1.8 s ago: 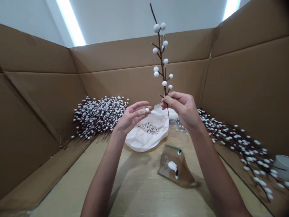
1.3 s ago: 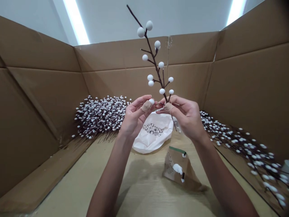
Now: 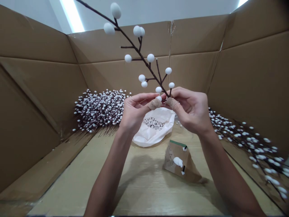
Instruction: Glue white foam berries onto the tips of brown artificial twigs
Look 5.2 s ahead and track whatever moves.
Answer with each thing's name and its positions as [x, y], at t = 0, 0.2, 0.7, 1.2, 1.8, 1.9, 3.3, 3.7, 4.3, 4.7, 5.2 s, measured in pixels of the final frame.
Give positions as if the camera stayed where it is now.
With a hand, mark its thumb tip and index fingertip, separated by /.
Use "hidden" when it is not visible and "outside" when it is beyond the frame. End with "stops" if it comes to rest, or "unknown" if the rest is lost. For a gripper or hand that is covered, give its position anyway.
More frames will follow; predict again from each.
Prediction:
brown artificial twig with white berries: [147, 65] [148, 64] [151, 60] [147, 63] [139, 73] [135, 78] [116, 97] [114, 98] [119, 99] [118, 98] [135, 102]
white foam berry: [159, 99] [159, 98] [161, 98] [163, 99] [152, 101] [149, 104] [114, 127] [113, 127] [118, 128] [117, 128] [131, 128]
white foam berry: hidden hidden hidden hidden hidden hidden hidden hidden hidden [152, 111] [156, 100]
left hand: [161, 102]/[157, 97] [163, 101]/[159, 96] [165, 101]/[161, 96] [166, 102]/[162, 96] [146, 98]/[147, 87] [139, 91]/[141, 84] [127, 106]/[127, 109] [126, 107]/[124, 111] [133, 110]/[128, 111] [131, 109]/[127, 112] [146, 111]/[144, 113]
right hand: [164, 102]/[161, 102] [164, 100]/[161, 101] [167, 97]/[162, 101] [167, 98]/[163, 101] [157, 103]/[156, 106] [153, 106]/[153, 109] unknown

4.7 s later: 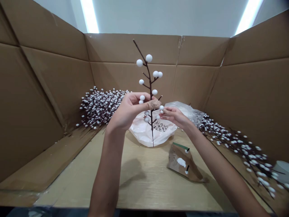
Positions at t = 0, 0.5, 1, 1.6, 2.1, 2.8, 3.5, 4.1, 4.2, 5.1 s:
brown artificial twig with white berries: [151, 95] [161, 100] [167, 103] [165, 105] [165, 105] [164, 105] [154, 97] [146, 99] [144, 101] [144, 106]
white foam berry: [147, 119] [156, 122] [161, 123] [155, 123] [154, 123] hidden hidden hidden hidden hidden
white foam berry: [162, 112] [177, 101] [181, 101] [176, 104] [173, 105] [171, 106] [162, 93] [147, 92] [146, 94] [150, 101]
left hand: [160, 105]/[156, 107] [170, 109]/[167, 110] [174, 112]/[170, 113] [173, 113]/[167, 116] [175, 113]/[166, 116] [176, 112]/[167, 116] [162, 102]/[159, 103] [138, 86]/[143, 84] [139, 86]/[141, 84] [142, 89]/[145, 91]
right hand: [162, 111]/[160, 112] [179, 100]/[176, 100] [185, 99]/[183, 99] [178, 103]/[177, 104] [174, 104]/[173, 105] [172, 106]/[170, 105] [167, 135]/[157, 125] [152, 135]/[155, 139] [151, 135]/[154, 140] [159, 118]/[158, 124]

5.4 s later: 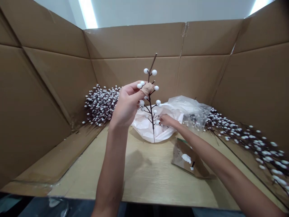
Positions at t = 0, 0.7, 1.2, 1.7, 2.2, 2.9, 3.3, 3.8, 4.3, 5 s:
brown artificial twig with white berries: [150, 101] [151, 106] [162, 111] [167, 109] [164, 110] [162, 109] [163, 110] [161, 113] [157, 117] [151, 112]
white foam berry: hidden [165, 109] [181, 91] [184, 88] [181, 92] [176, 94] [178, 94] [168, 102] [163, 107] [157, 102]
left hand: [152, 86]/[153, 91] [157, 90]/[158, 94] [170, 95]/[170, 99] [175, 95]/[177, 96] [175, 97]/[175, 98] [171, 98]/[173, 99] [177, 99]/[176, 99] [166, 95]/[166, 90] [164, 96]/[163, 97] [158, 89]/[156, 89]
right hand: [157, 122]/[159, 123] [165, 110]/[160, 107] [183, 93]/[183, 89] [186, 92]/[184, 87] [183, 94]/[180, 90] [176, 97]/[175, 93] [177, 97]/[176, 92] [169, 105]/[168, 100] [164, 111]/[161, 106] [165, 113]/[163, 115]

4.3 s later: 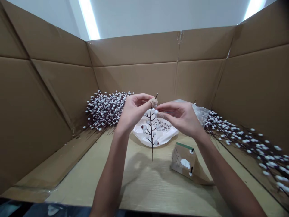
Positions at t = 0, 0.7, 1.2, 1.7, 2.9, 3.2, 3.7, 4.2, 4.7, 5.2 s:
brown artificial twig with white berries: [151, 122] [144, 117] [140, 123] [142, 125] [159, 129] [160, 128] [154, 130] [151, 131] stops
white foam berry: [156, 112] [150, 107] [145, 112] [148, 113] hidden hidden hidden hidden hidden hidden
white foam berry: hidden hidden hidden [158, 111] [178, 94] [176, 96] [172, 98] [168, 99] stops
left hand: [157, 102]/[157, 102] [150, 96]/[149, 95] [148, 95]/[148, 95] [149, 96]/[149, 97] [174, 107]/[170, 106] [174, 108]/[172, 106] [172, 108]/[169, 107] [170, 107]/[167, 108] [168, 108]/[169, 108] [164, 108]/[168, 108]
right hand: [158, 116]/[155, 111] [163, 117]/[161, 119] [156, 130]/[159, 131] [158, 117]/[157, 117] [182, 96]/[179, 91] [180, 98]/[177, 92] [175, 100]/[172, 96] [169, 101]/[169, 98] [171, 100]/[169, 99] [167, 102]/[167, 101]

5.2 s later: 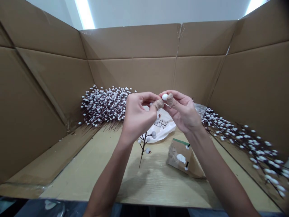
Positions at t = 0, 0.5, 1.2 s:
brown artificial twig with white berries: [146, 129] [149, 126] [118, 114]
white foam berry: [165, 96] [161, 94] [107, 75]
left hand: [162, 103]/[166, 103] [161, 100]/[162, 100] [110, 82]/[112, 84]
right hand: [166, 97]/[165, 96] [173, 94]/[164, 87] [130, 151]/[136, 153]

